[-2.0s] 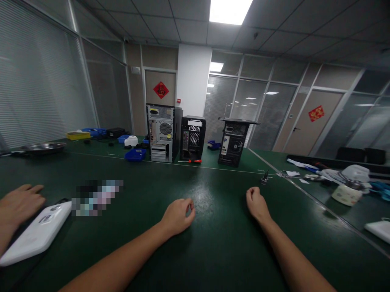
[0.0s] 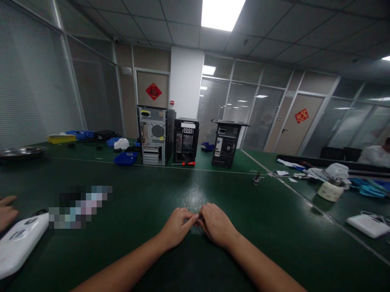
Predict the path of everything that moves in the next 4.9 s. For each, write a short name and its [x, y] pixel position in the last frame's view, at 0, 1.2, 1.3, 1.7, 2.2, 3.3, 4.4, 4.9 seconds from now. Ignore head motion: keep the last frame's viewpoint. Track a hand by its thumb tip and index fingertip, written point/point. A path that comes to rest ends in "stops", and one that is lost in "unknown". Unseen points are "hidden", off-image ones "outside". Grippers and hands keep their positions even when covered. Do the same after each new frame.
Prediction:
small round silver metal part: hidden hidden hidden hidden hidden hidden [221, 202] [200, 222]
left hand: [199, 216]/[201, 228] [199, 222]/[194, 233] [199, 222]/[193, 234] [193, 210]/[185, 226] [182, 202]/[177, 217] [192, 213]/[185, 222] [186, 214]/[189, 212] [198, 224]/[196, 229]
right hand: [198, 219]/[200, 219] [197, 225]/[195, 222] [198, 226]/[195, 223] [220, 201]/[217, 203] [256, 193]/[254, 193] [209, 214]/[206, 208] [220, 208]/[218, 199] [196, 227]/[196, 223]

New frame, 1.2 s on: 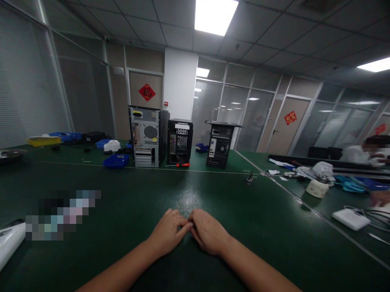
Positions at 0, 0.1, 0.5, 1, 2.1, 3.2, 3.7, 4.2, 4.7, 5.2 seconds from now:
small round silver metal part: hidden hidden hidden hidden hidden [216, 203] [194, 225] [216, 214] [234, 206] [248, 199]
left hand: [192, 225]/[188, 237] [193, 224]/[187, 237] [187, 213]/[178, 230] [176, 205]/[170, 221] [185, 216]/[178, 226] [179, 217]/[183, 214] [192, 227]/[190, 232] [182, 214]/[180, 223] [180, 212]/[180, 219] [180, 212]/[180, 219]
right hand: [191, 228]/[188, 225] [192, 228]/[189, 226] [214, 202]/[211, 204] [249, 192]/[248, 193] [203, 215]/[200, 210] [214, 209]/[212, 201] [190, 230]/[190, 226] [232, 194]/[230, 195] [250, 190]/[247, 190] [251, 193]/[251, 193]

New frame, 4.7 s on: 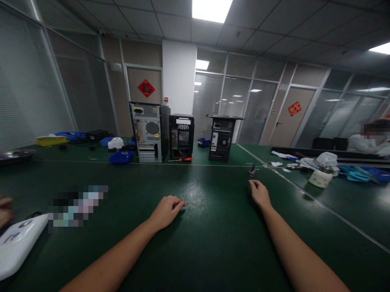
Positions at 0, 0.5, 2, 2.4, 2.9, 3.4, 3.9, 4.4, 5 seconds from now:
small round silver metal part: [236, 196] [249, 189] [218, 197] [190, 215] hidden hidden hidden hidden [249, 190]
left hand: [184, 202]/[185, 209] [185, 202]/[185, 209] [187, 207]/[185, 212] [191, 209]/[189, 216] [191, 213]/[190, 212] [194, 219]/[197, 207] [185, 209]/[188, 201] stops
right hand: [251, 181]/[249, 181] [253, 184]/[253, 183] [218, 199]/[213, 191] [195, 221]/[188, 199] [206, 208]/[197, 196] [194, 219]/[193, 217] [234, 186]/[234, 189] [249, 182]/[247, 181] [250, 187]/[248, 185]

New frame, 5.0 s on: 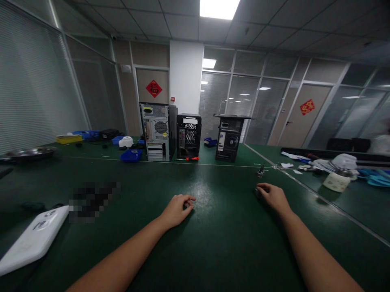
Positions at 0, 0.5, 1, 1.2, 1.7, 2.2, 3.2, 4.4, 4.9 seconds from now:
small round silver metal part: [258, 191] [258, 191] [257, 190] [234, 189] [204, 212] [210, 212] hidden [258, 191] [258, 191]
left hand: [193, 206]/[197, 202] [193, 207]/[196, 202] [192, 208]/[196, 203] [194, 208]/[196, 204] [199, 211]/[199, 214] [200, 213]/[201, 212] [196, 208]/[197, 210] [193, 210]/[194, 210] [191, 210]/[194, 210]
right hand: [259, 188]/[257, 186] [258, 188]/[259, 191] [253, 191]/[252, 184] [232, 193]/[232, 186] [206, 216]/[198, 207] [209, 213]/[204, 206] [258, 183]/[256, 187] [263, 187]/[261, 185] [261, 187]/[260, 185]

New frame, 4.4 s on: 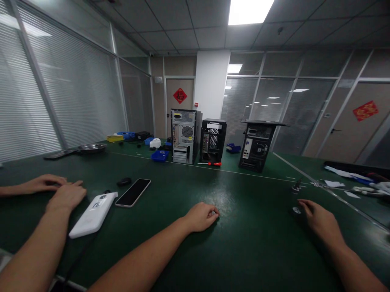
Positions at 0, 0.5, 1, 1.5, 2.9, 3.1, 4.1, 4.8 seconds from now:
small round silver metal part: [296, 210] [296, 210] [296, 210] [296, 210] [227, 225] [230, 222] hidden hidden
left hand: [218, 217]/[219, 217] [216, 216]/[219, 217] [215, 215]/[220, 217] [215, 215]/[220, 217] [227, 218]/[226, 221] [228, 222]/[227, 221] [229, 220]/[217, 227] [223, 212]/[212, 223]
right hand: [302, 205]/[299, 203] [300, 206]/[298, 203] [299, 204]/[299, 204] [296, 205]/[298, 207] [230, 231]/[221, 212] [232, 228]/[223, 206] [237, 220]/[235, 222] [294, 198]/[289, 199]

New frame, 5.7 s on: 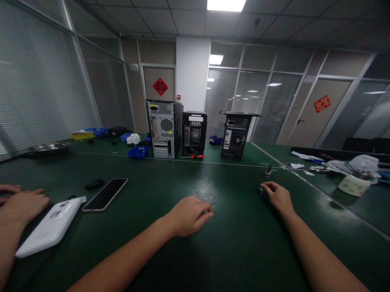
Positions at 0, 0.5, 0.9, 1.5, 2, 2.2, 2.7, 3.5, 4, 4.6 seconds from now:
small round silver metal part: [261, 191] [255, 190] [251, 189] [243, 189] [210, 207] [210, 208] [215, 206] [247, 196] [261, 191] [261, 191]
small dark gray metal part: hidden hidden hidden [196, 200] [198, 203] [198, 204] [200, 208] [196, 206] stops
right hand: [263, 185]/[262, 185] [261, 186]/[262, 188] [260, 187]/[261, 189] [241, 192]/[242, 181] [211, 214]/[205, 194] [211, 214]/[204, 195] [216, 210]/[209, 201] [255, 185]/[253, 187] [268, 180]/[267, 179] [262, 189]/[261, 186]

